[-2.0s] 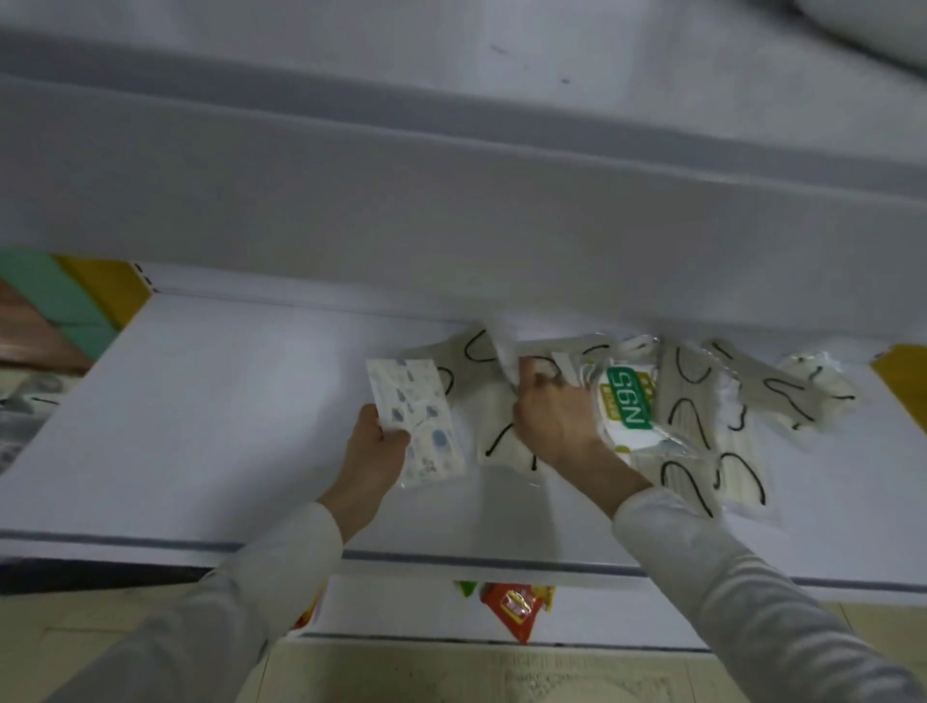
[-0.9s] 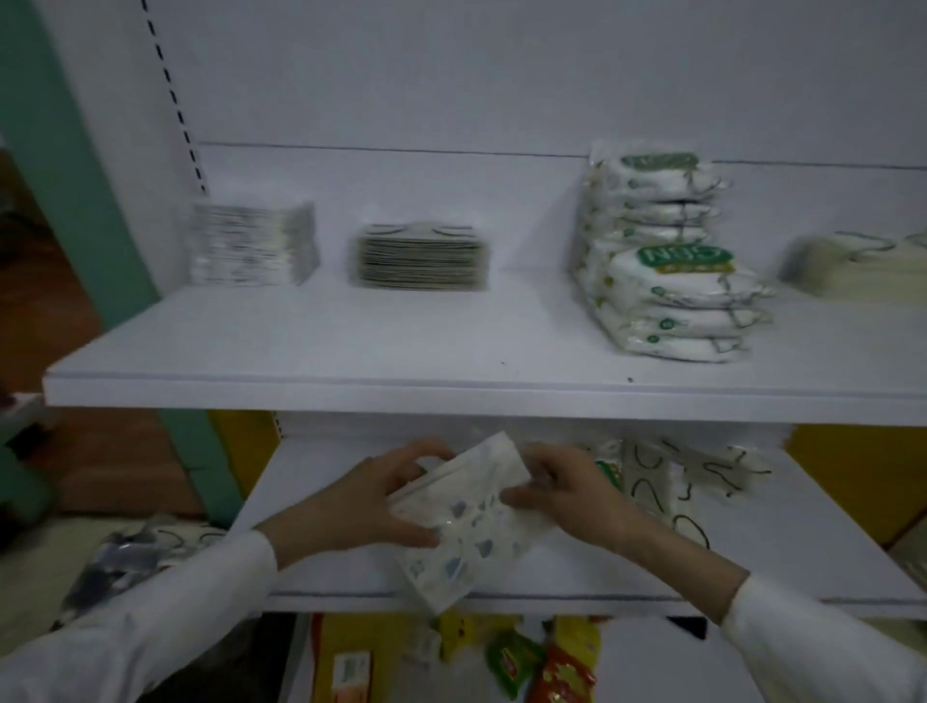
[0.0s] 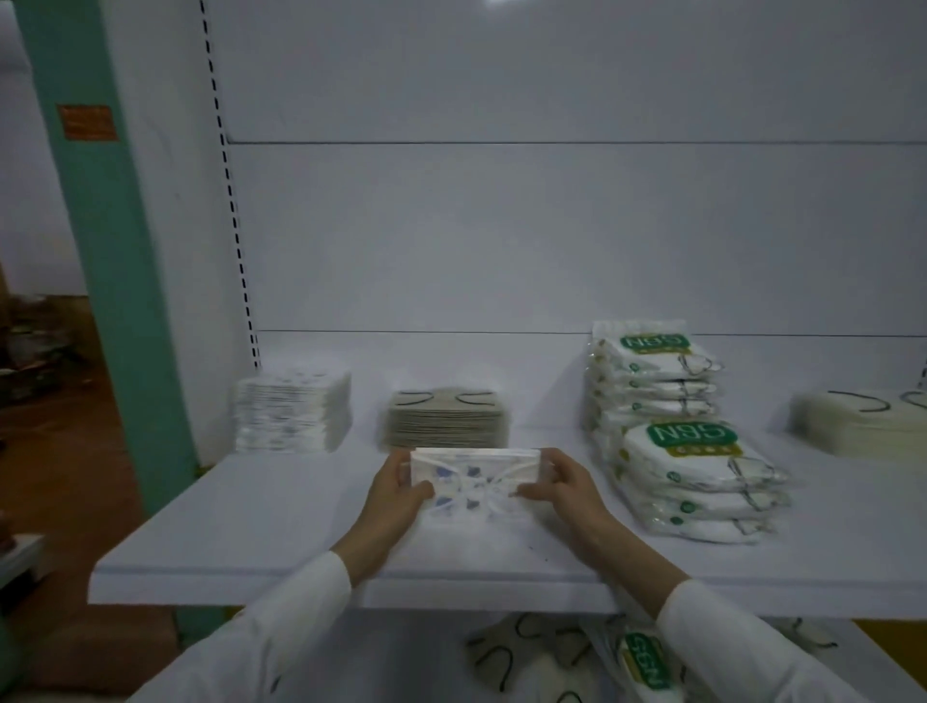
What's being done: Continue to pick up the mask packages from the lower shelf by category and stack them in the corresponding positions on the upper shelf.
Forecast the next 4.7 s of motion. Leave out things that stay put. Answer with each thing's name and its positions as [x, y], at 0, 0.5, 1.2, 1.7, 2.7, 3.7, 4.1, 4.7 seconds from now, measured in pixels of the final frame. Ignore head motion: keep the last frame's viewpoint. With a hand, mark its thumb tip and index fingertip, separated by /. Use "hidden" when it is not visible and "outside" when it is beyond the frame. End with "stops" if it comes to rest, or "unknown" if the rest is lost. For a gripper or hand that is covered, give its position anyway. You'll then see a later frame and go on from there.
white patterned mask packs: [475, 483] [460, 481] [271, 346] [267, 362] [267, 395] hidden hidden hidden
grey mask pack with black loops: [692, 652] [692, 652] [692, 652] [692, 652] [692, 652] [692, 652] [692, 652] [675, 698]
left hand: [428, 489]/[433, 461] [402, 479]/[407, 486] [250, 349]/[247, 341] [241, 362]/[243, 371] [444, 494]/[440, 486] outside outside [676, 698]/outside
right hand: [519, 497]/[522, 471] [512, 488]/[498, 474] [345, 359]/[350, 350] [330, 368]/[337, 370] [520, 492]/[507, 451] outside [715, 688]/outside outside

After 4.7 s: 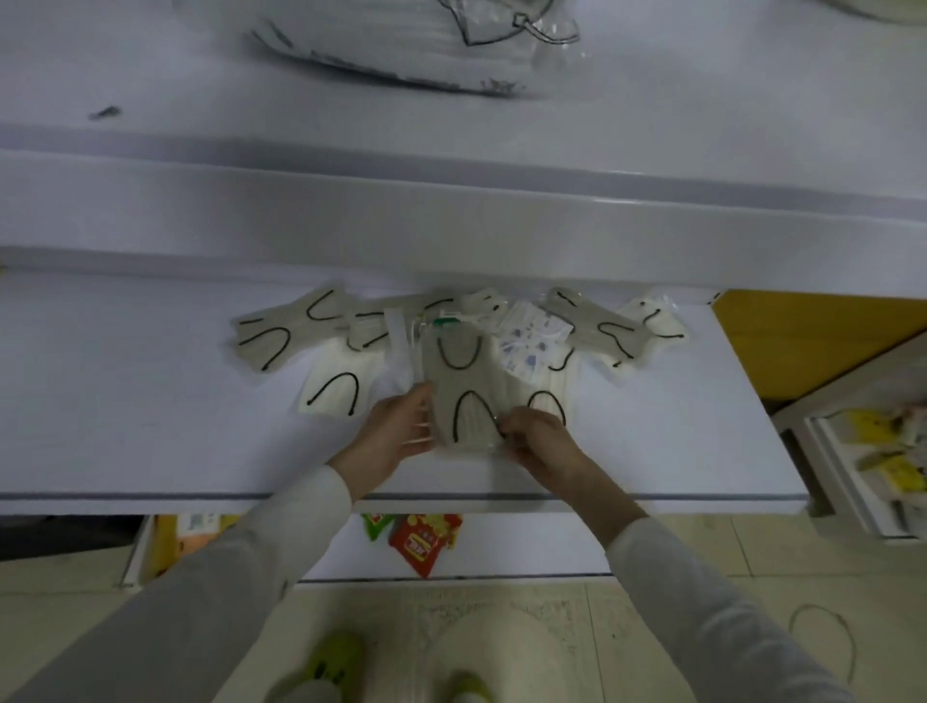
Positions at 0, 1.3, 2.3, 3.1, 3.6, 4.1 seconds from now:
grey mask pack with crossed black loop: hidden [502, 414] [498, 388] outside outside hidden
grey mask pack with black loops: [465, 384] [417, 419] hidden hidden hidden hidden
left hand: [438, 389]/[444, 401] [397, 424]/[383, 390] [467, 390]/[451, 350] outside [845, 17]/outside unknown
right hand: [499, 429]/[510, 427] [527, 461]/[540, 446] [567, 440]/[570, 407] outside outside unknown

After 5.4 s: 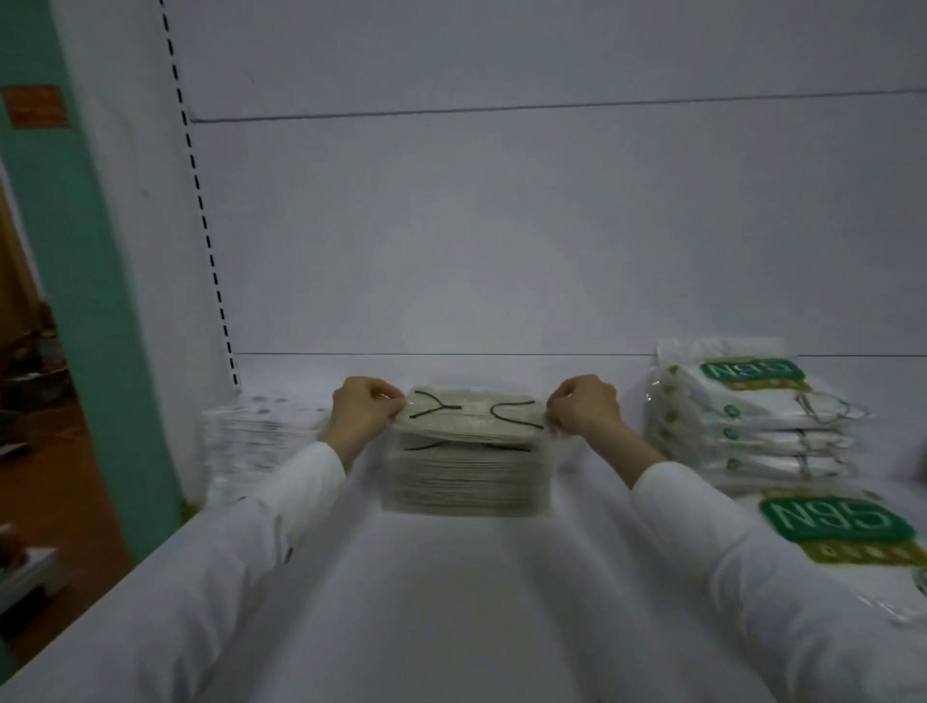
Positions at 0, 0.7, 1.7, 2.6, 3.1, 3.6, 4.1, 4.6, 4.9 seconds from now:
grey mask pack with crossed black loop: [472, 415] [463, 433] [463, 433] hidden hidden hidden hidden hidden hidden
left hand: [402, 402]/[404, 402] [381, 441]/[385, 426] outside outside outside outside outside outside outside
right hand: [556, 409]/[547, 409] [526, 430]/[536, 426] outside outside outside outside outside outside outside

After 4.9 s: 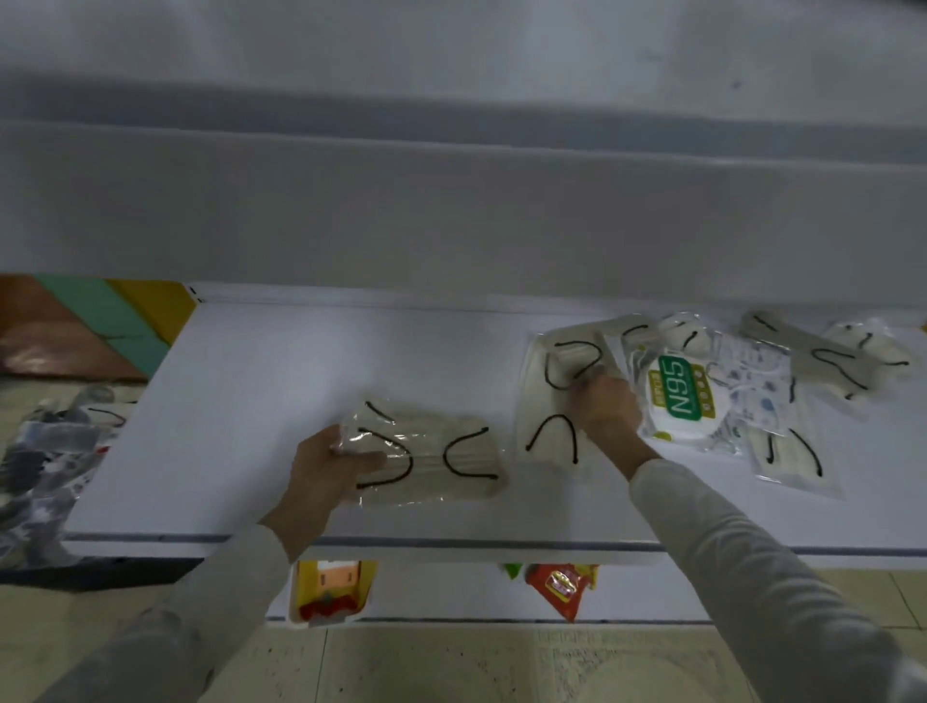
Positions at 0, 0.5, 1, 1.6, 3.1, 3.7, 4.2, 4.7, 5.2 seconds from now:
bunch of grey mask packs: [424, 457] [409, 462] [408, 463] [400, 458] outside outside outside outside outside
grey mask pack with black loops: [594, 352] [590, 339] [521, 340] hidden hidden hidden hidden hidden hidden
left hand: [387, 460]/[376, 439] [352, 464]/[345, 462] [358, 456]/[351, 451] [366, 472]/[361, 449] unknown
right hand: [589, 382]/[593, 383] [570, 358]/[581, 362] [545, 384]/[537, 363] [459, 437]/[441, 424] unknown

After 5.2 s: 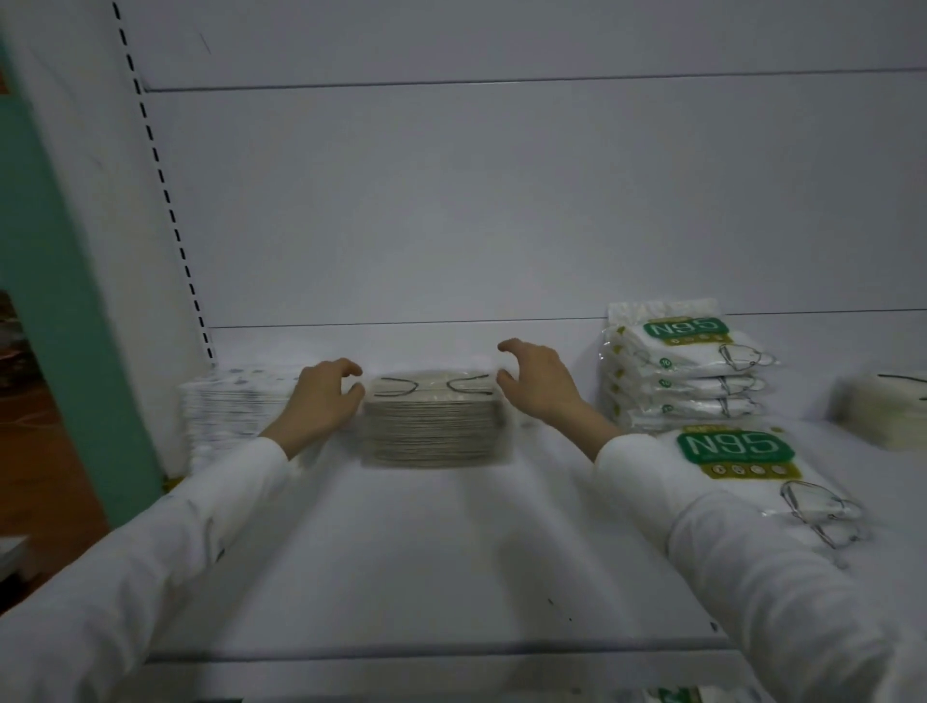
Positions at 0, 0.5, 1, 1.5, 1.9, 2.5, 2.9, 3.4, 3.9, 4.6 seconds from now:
cream mask pack with black loops: [573, 699] [573, 699] [573, 699] [573, 699] [569, 701] outside outside outside outside outside
left hand: [359, 380]/[358, 368] [463, 476]/[463, 448] outside outside outside outside outside outside outside outside
right hand: [502, 369]/[504, 345] [620, 480]/[591, 421] outside outside outside outside outside outside outside outside

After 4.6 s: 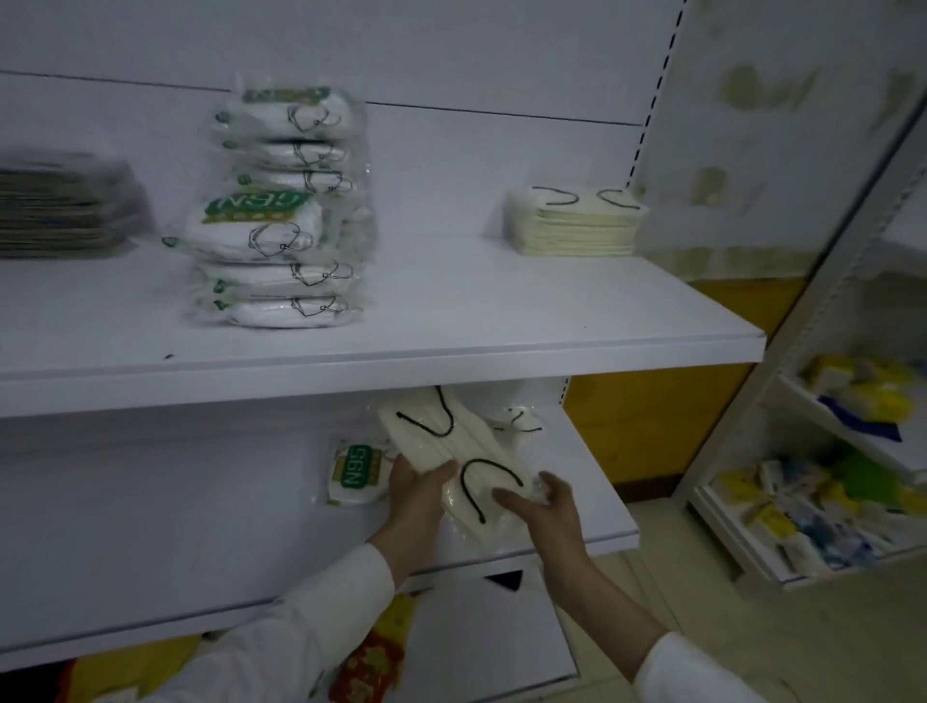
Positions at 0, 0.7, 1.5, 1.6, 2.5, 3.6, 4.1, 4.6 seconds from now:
cream mask pack with black loops: [459, 457] [563, 348] [541, 279] [547, 270] [583, 187] [587, 195] stops
left hand: [459, 460]/[443, 437] [484, 383]/[483, 328] [448, 279]/[457, 268] [453, 268]/[464, 258] [525, 177]/[527, 184] [548, 237]/[540, 229] [531, 355]/[530, 347] [372, 505]/[376, 494]
right hand: [489, 492]/[521, 472] [617, 359]/[614, 331] [619, 289]/[620, 282] [622, 283]/[624, 277] [643, 178]/[639, 188] [633, 234]/[616, 209] [603, 371]/[566, 345] [524, 520]/[507, 505]

